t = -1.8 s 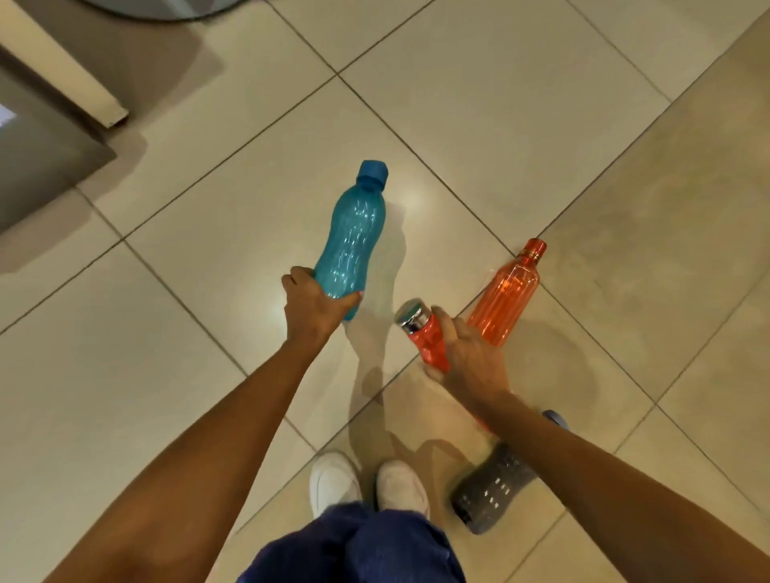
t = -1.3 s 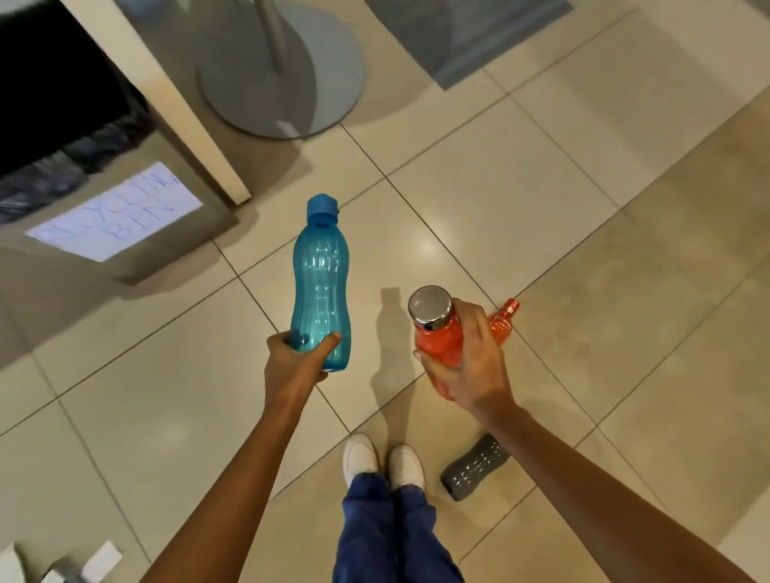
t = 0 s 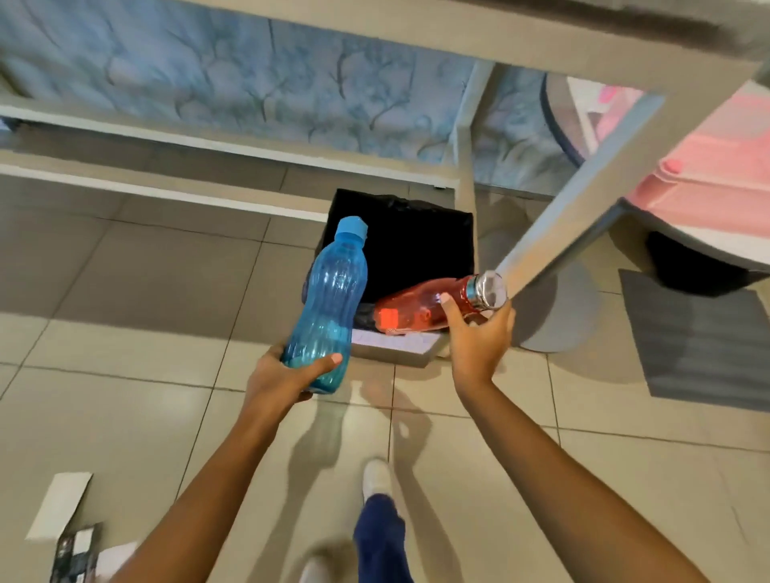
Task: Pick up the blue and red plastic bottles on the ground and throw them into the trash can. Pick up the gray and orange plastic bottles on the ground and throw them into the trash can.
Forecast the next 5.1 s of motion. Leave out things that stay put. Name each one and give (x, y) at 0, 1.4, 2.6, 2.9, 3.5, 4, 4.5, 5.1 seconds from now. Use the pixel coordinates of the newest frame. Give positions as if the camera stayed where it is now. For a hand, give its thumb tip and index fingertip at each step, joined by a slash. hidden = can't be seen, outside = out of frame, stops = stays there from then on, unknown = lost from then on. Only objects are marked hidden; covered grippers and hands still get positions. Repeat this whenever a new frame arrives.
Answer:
blue plastic bottle: (330, 307) (336, 257) (411, 249) (396, 273) (404, 302) stops
red bottle with silver cap: (436, 305) (371, 301) stops
left hand: (337, 356)/(306, 338) (343, 283)/(316, 263) (322, 285)/(308, 271) (323, 281)/(316, 275) (311, 295)/(313, 277) (353, 281)/(353, 285) (452, 324)/(445, 333) outside
right hand: (445, 296)/(490, 290) (417, 255)/(427, 248) (417, 237)/(430, 225) (396, 269)/(400, 255) (411, 267)/(409, 264) (424, 261)/(424, 260) (545, 348)/(544, 345) outside

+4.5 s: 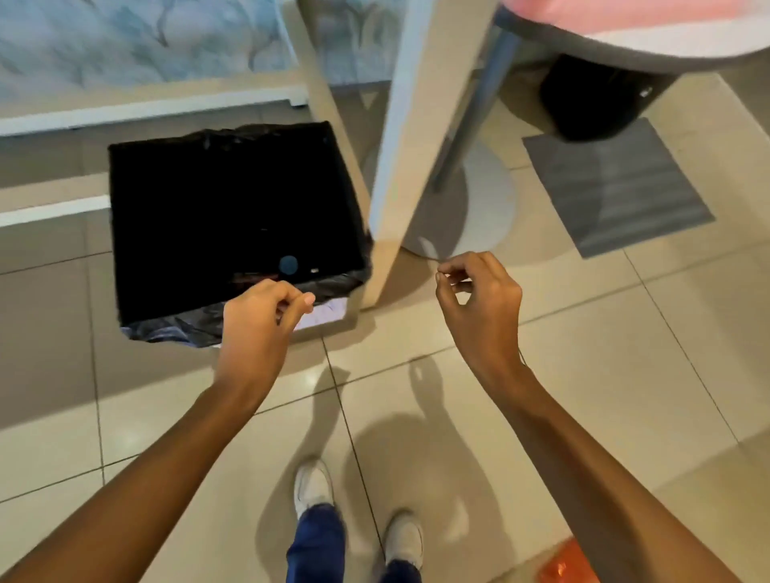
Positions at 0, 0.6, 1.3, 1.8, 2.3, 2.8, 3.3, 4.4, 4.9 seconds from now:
gray plastic bottle: hidden outside outside outside outside outside outside (226, 228) (243, 228)
left hand: (307, 293)/(304, 309) (594, 540)/(584, 545) outside outside outside outside outside/(686, 480) (86, 327)/(78, 320) (123, 315)/(117, 330)
right hand: (446, 273)/(444, 270) (701, 581)/(700, 574) outside outside outside outside outside (230, 213)/(244, 193) (263, 213)/(264, 205)

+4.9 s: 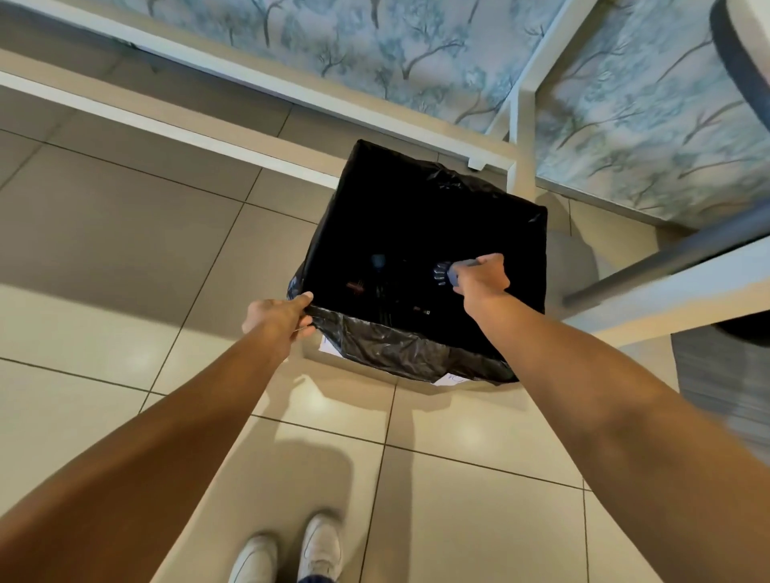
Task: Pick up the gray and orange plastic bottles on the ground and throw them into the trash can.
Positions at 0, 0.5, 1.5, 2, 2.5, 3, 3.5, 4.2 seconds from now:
gray plastic bottle: (445, 275) (419, 289) hidden hidden hidden hidden hidden hidden
left hand: (313, 298)/(301, 309) (310, 298)/(298, 303) (451, 386)/(450, 386) outside outside outside outside outside
right hand: (470, 273)/(474, 266) (472, 269)/(477, 255) (635, 405)/(636, 398) outside outside outside outside outside

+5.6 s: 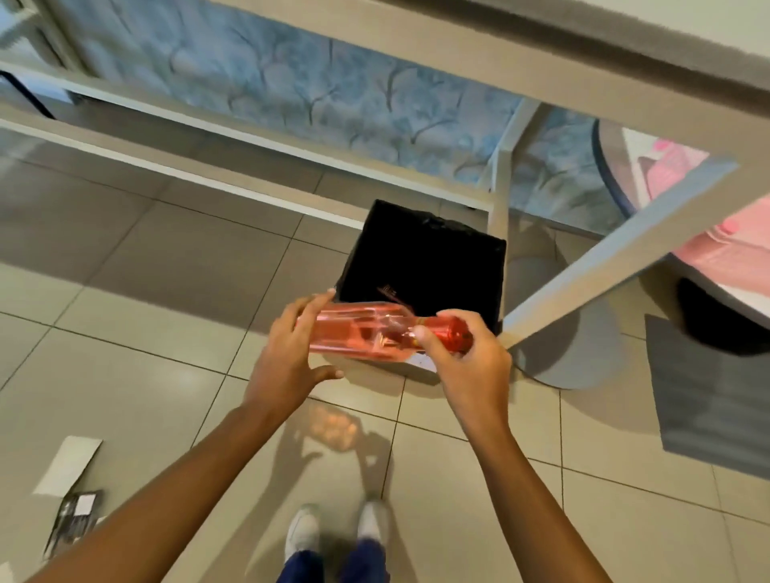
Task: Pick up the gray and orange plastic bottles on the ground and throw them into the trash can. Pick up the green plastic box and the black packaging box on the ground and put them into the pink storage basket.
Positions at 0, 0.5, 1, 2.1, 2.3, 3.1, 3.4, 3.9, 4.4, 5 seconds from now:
orange plastic bottle: (379, 332) (415, 281) (402, 299) (395, 304) (395, 304) hidden hidden hidden hidden hidden
left hand: (343, 373)/(330, 292) (353, 293)/(338, 281) (343, 301)/(338, 294) (340, 301)/(340, 297) (339, 302)/(340, 296) (271, 351)/(277, 350) (106, 499)/(118, 496) outside outside outside
right hand: (420, 330)/(437, 314) (447, 274)/(458, 281) (423, 284)/(432, 287) (428, 265)/(427, 267) (423, 259)/(423, 261) (353, 295)/(352, 297) (226, 411)/(227, 413) outside (8, 555)/outside (70, 516)/(28, 522)

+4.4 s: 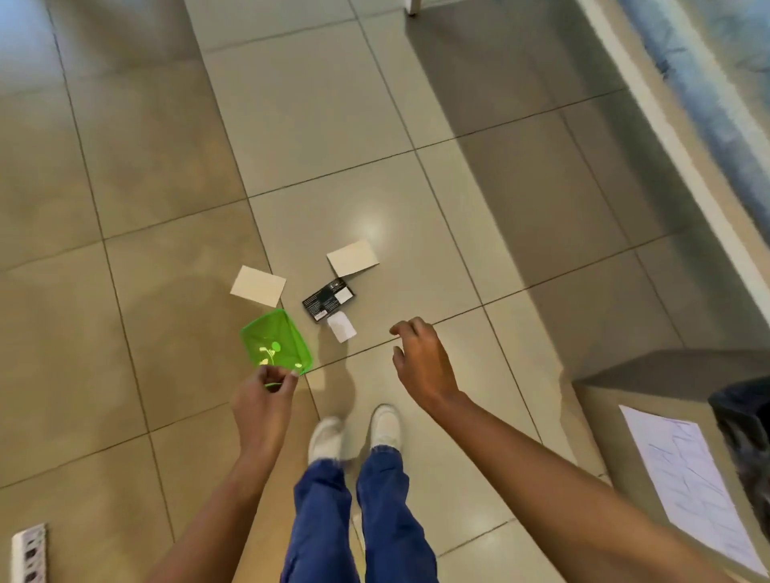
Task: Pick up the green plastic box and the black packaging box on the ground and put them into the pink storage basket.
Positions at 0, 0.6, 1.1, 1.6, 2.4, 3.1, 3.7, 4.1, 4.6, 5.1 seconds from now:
green plastic box: (277, 345) (277, 345) (284, 342) (246, 289) (406, 256) outside hidden hidden hidden hidden
black packaging box: (327, 299) (324, 302) (331, 293) (311, 223) (617, 258) hidden hidden hidden hidden hidden
left hand: (293, 370)/(290, 380) (280, 367)/(258, 381) (280, 370)/(275, 374) (221, 322)/(219, 326) (313, 273)/(318, 271) outside unknown
right hand: (399, 348)/(393, 328) (342, 299)/(324, 278) (343, 295)/(329, 276) (315, 247)/(326, 194) (575, 311)/(735, 264) unknown

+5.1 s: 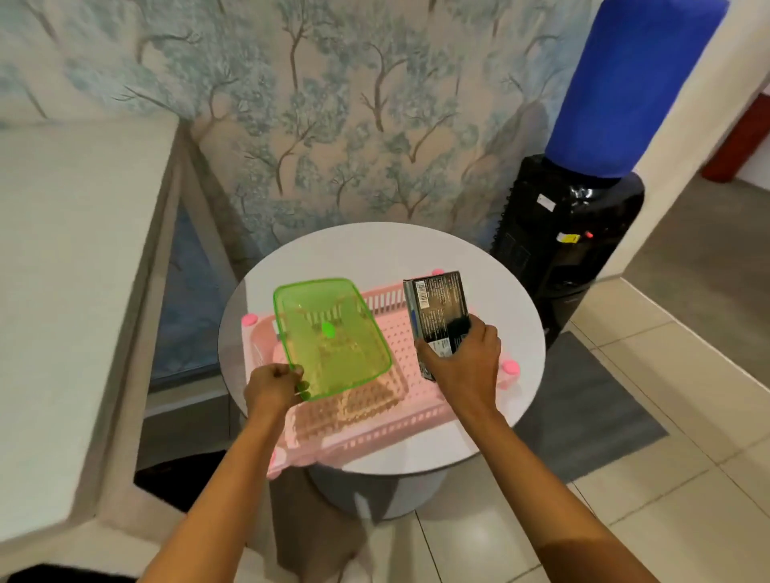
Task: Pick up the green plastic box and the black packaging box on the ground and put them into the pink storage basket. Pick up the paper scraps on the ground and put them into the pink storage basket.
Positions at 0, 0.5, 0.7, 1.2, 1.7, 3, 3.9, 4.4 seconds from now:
green plastic box: (331, 334) (336, 363) (332, 365) (330, 369) (315, 373) (323, 367) hidden hidden
black packaging box: (438, 322) (400, 312) (398, 318) (397, 336) (385, 336) (384, 339) hidden hidden
left hand: (297, 374)/(298, 375) (297, 396)/(296, 402) (292, 398)/(290, 407) (312, 391)/(300, 359) (338, 384)/(313, 366) (304, 423)/(315, 436) unknown
right hand: (420, 341)/(465, 319) (387, 331)/(421, 319) (383, 335)/(418, 325) (377, 354)/(415, 331) (362, 357)/(398, 329) (328, 400)/(338, 402) unknown

